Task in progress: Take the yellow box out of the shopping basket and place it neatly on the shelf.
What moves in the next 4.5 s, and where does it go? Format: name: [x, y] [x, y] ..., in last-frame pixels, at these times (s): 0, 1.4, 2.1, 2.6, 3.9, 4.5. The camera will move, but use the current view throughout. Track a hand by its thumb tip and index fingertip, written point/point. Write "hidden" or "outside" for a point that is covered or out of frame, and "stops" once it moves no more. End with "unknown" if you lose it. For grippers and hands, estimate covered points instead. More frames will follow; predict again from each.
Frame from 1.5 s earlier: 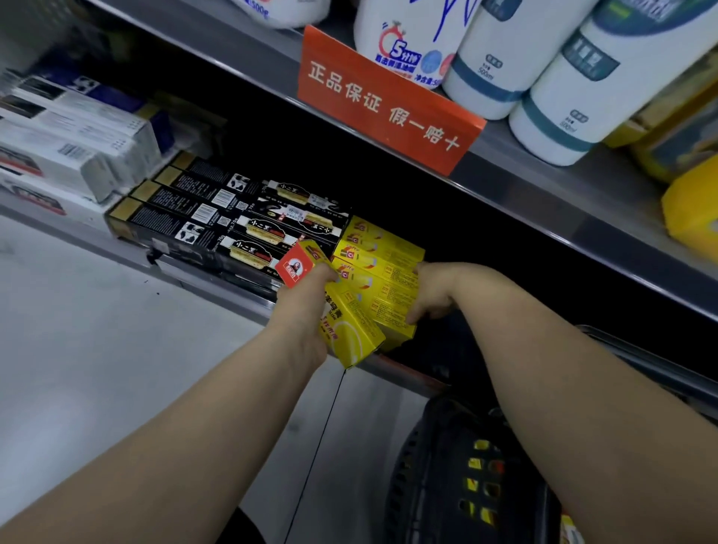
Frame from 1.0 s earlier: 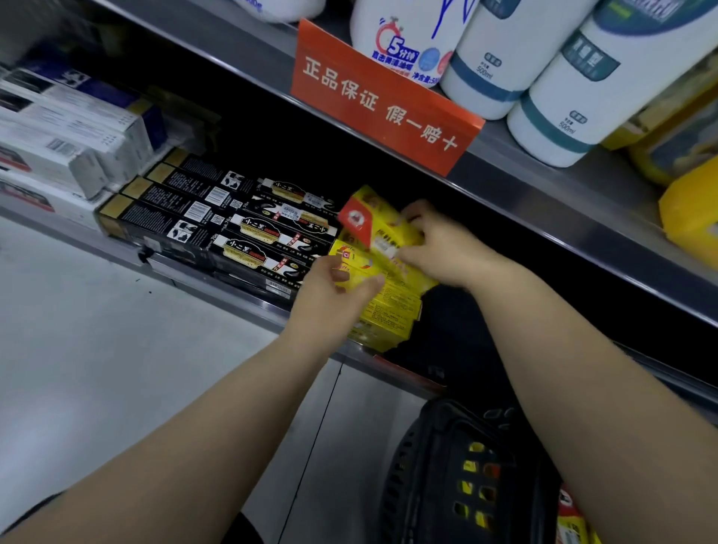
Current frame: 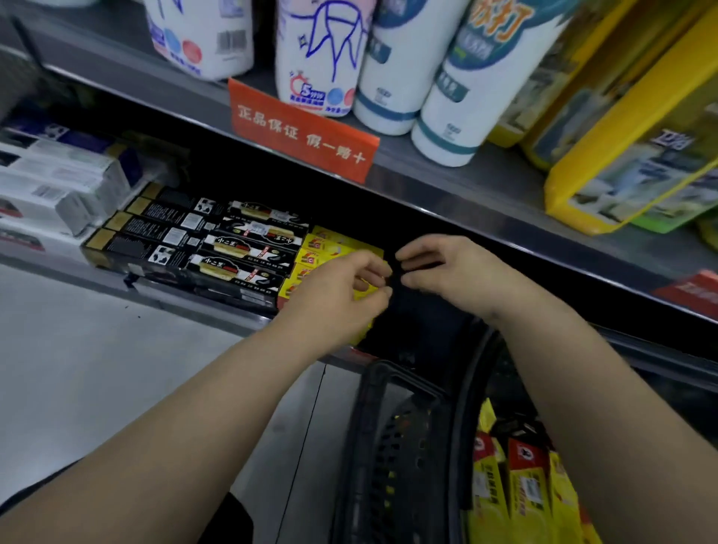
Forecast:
yellow box with red corner: hidden [548, 431] [549, 427] [557, 445] [487, 403] [240, 295]
yellow box with red corner: [487, 488] outside [674, 495] [635, 489] [575, 437] [270, 280]
yellow box with red corner: [527, 488] [527, 488] [552, 510] [571, 526] [599, 414] [373, 255]
left hand: [390, 290]/[395, 277] [567, 408]/[567, 393] [577, 410]/[570, 394] [640, 483]/[589, 411] [549, 384]/[555, 400] [262, 258]/[266, 263]
right hand: [397, 281]/[391, 260] [479, 518]/[498, 490] [625, 474]/[634, 436] [550, 505]/[579, 480] [592, 419]/[583, 370] [359, 244]/[371, 253]

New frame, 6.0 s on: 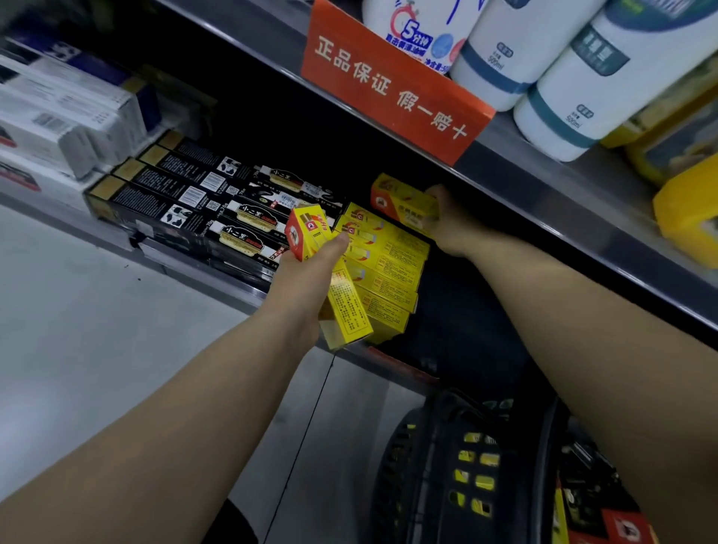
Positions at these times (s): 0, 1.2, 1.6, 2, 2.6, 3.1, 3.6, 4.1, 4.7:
yellow box with red corner: [329, 275] [372, 275] [352, 272] [349, 270] [322, 257] stops
yellow box with red corner: [406, 204] [392, 218] stops
yellow box with red corner: hidden hidden hidden [554, 531] [554, 531] [556, 517] outside outside outside
yellow box with red corner: hidden hidden hidden outside outside outside outside outside [599, 521]
left hand: [347, 232]/[333, 247] [288, 247]/[306, 266] [297, 261]/[309, 275] [308, 262]/[323, 276] [488, 320]/[499, 331] outside outside outside outside/[625, 519]
right hand: [419, 215]/[424, 195] [380, 300]/[372, 245] [363, 300]/[355, 246] [359, 299]/[356, 247] [510, 350]/[509, 326] [510, 506]/[561, 477] outside outside outside/[650, 539]

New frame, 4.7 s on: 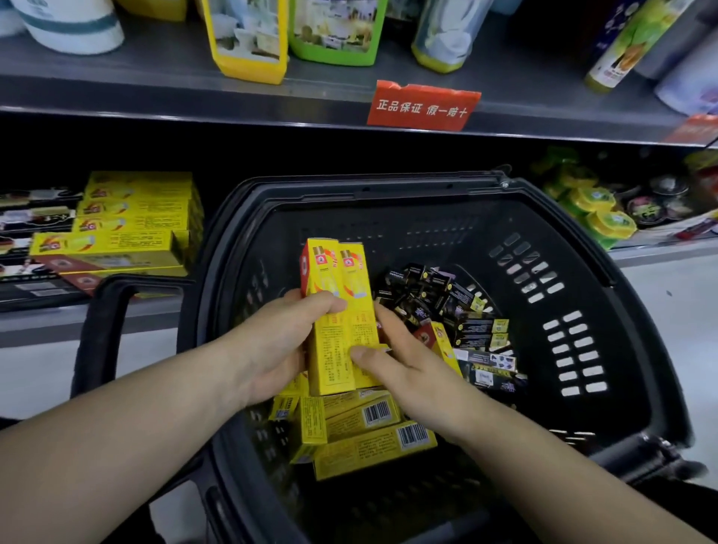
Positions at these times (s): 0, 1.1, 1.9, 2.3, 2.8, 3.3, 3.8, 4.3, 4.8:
yellow box with red corner: [107, 249] [107, 249] [107, 249] [107, 249] [138, 246] [81, 247] hidden hidden hidden
yellow box with red corner: [328, 316] [316, 299] outside [32, 297] [53, 287] [67, 264] [111, 269] [84, 218] [138, 247]
yellow box with red corner: [359, 311] [355, 297] [35, 239] [49, 270] [57, 260] [68, 183] [115, 206] [113, 196] [111, 186]
yellow box with red corner: [440, 350] [387, 306] [92, 187] [115, 214] [116, 223] [111, 205] stops
left hand: [346, 302]/[349, 297] [350, 289]/[345, 278] outside/[21, 229] [17, 263]/[22, 272] [16, 248]/[23, 262] [15, 224]/[38, 239] [61, 229]/[77, 246] [29, 191]/[44, 210] [78, 231]/[76, 220]
right hand: [350, 346]/[345, 298] [359, 331]/[378, 308] [109, 180]/[117, 202] [135, 216]/[131, 191] [135, 263]/[128, 208] [64, 194]/[89, 184] [130, 215]/[128, 195] [61, 257]/[61, 221] [134, 192]/[133, 173]

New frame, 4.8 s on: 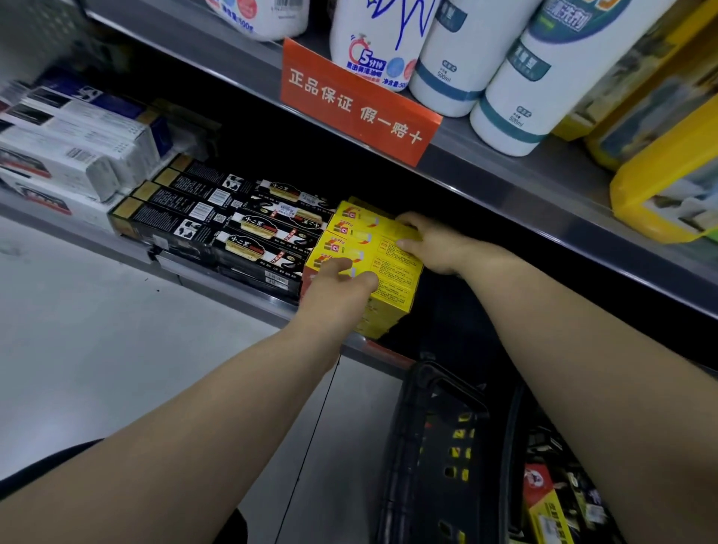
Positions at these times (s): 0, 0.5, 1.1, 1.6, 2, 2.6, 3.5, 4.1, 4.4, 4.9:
yellow box with red corner: [361, 282] [339, 271] stops
yellow box with red corner: hidden hidden [512, 538] [512, 538] [512, 538] [512, 538] outside outside outside [691, 455]
yellow box with red corner: [545, 505] [545, 505] [545, 505] [545, 505] [545, 505] [545, 505] [545, 505] [544, 530] [562, 525] [650, 439]
left hand: [370, 272]/[358, 253] [418, 273]/[422, 262] [611, 473]/[635, 489] [621, 474]/[646, 490] [614, 468]/[644, 488] [646, 414]/[618, 373] outside/[617, 397] outside/[622, 408] outside/[630, 411] [670, 434]/[583, 370]
right hand: [393, 239]/[393, 219] [434, 263]/[423, 243] [495, 474]/[509, 475] [457, 512]/[470, 482] [465, 499]/[480, 472] [550, 432]/[527, 438] outside/[670, 450] outside [568, 538]/[566, 536] [674, 490]/[682, 470]

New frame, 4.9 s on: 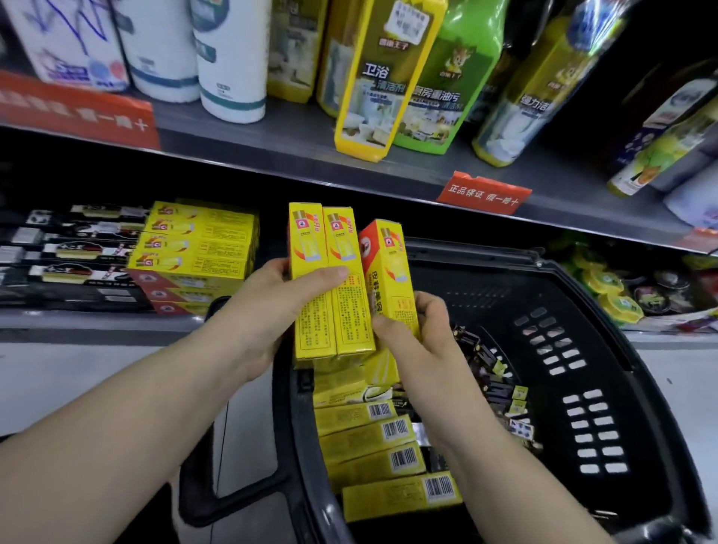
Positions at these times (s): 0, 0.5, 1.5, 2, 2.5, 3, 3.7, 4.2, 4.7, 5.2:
yellow box with red corner: [311, 283] [126, 257] [118, 266] [129, 249] [149, 260] [160, 259] [172, 256] [174, 248] [181, 247] [181, 250]
yellow box with red corner: [349, 280] [184, 244] [161, 253] [167, 212] [208, 178] [202, 190] [211, 190] stops
yellow box with red corner: [389, 294] [234, 229] [206, 204] hidden hidden hidden hidden hidden hidden hidden
left hand: [351, 276]/[336, 264] [184, 224]/[196, 230] [156, 247]/[146, 258] [147, 218]/[158, 237] [160, 229]/[158, 259] [167, 229]/[162, 260] [174, 277]/[174, 268] [178, 276]/[167, 265] [210, 266]/[204, 258] [357, 327]/[365, 324]
right hand: [372, 311]/[385, 300] [237, 226]/[237, 242] [232, 211]/[227, 200] [176, 230]/[187, 221] [234, 189]/[236, 171] [232, 200]/[227, 174] [210, 263]/[196, 227] [207, 263]/[188, 222] [221, 270]/[217, 230] [380, 351]/[374, 337]

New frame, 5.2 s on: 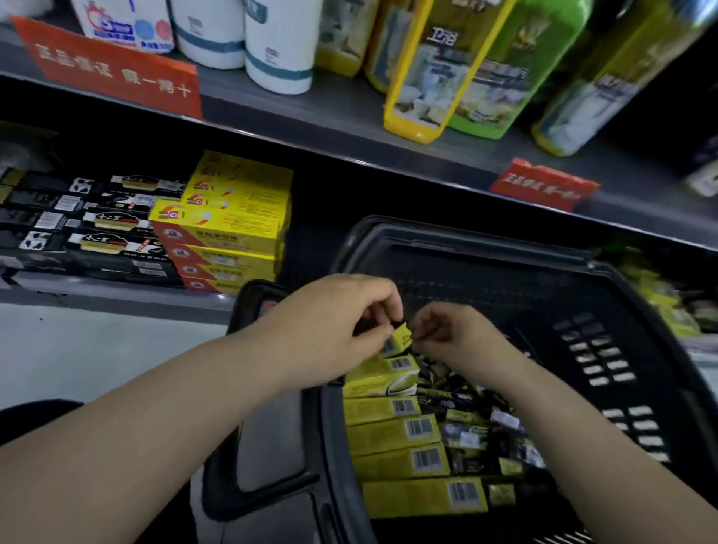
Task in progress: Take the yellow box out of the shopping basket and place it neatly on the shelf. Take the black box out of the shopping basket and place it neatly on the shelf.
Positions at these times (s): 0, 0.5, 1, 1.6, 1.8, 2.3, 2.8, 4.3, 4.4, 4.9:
yellow box with white oval picture: [379, 377] [402, 374] [444, 350] [465, 354] [460, 342] [451, 412] [456, 407] [419, 392] stops
small black box with yellow end: hidden hidden hidden hidden hidden hidden [452, 405] [478, 395] [457, 398] [461, 421]
left hand: [397, 323]/[408, 321] [444, 350]/[451, 344] [403, 320]/[432, 300] [438, 344]/[412, 343] [431, 329]/[415, 315] [424, 382]/[410, 366] [445, 381]/[419, 365] [494, 388]/[487, 390] [475, 373]/[473, 383] [472, 401]/[477, 396]
right hand: [414, 349]/[409, 334] [409, 386]/[407, 354] [424, 369]/[423, 346] [473, 377]/[454, 366] [471, 355]/[440, 362] [439, 437]/[428, 414] [471, 421]/[465, 381] [492, 460]/[485, 400] [504, 478]/[479, 413] [541, 472]/[531, 414]

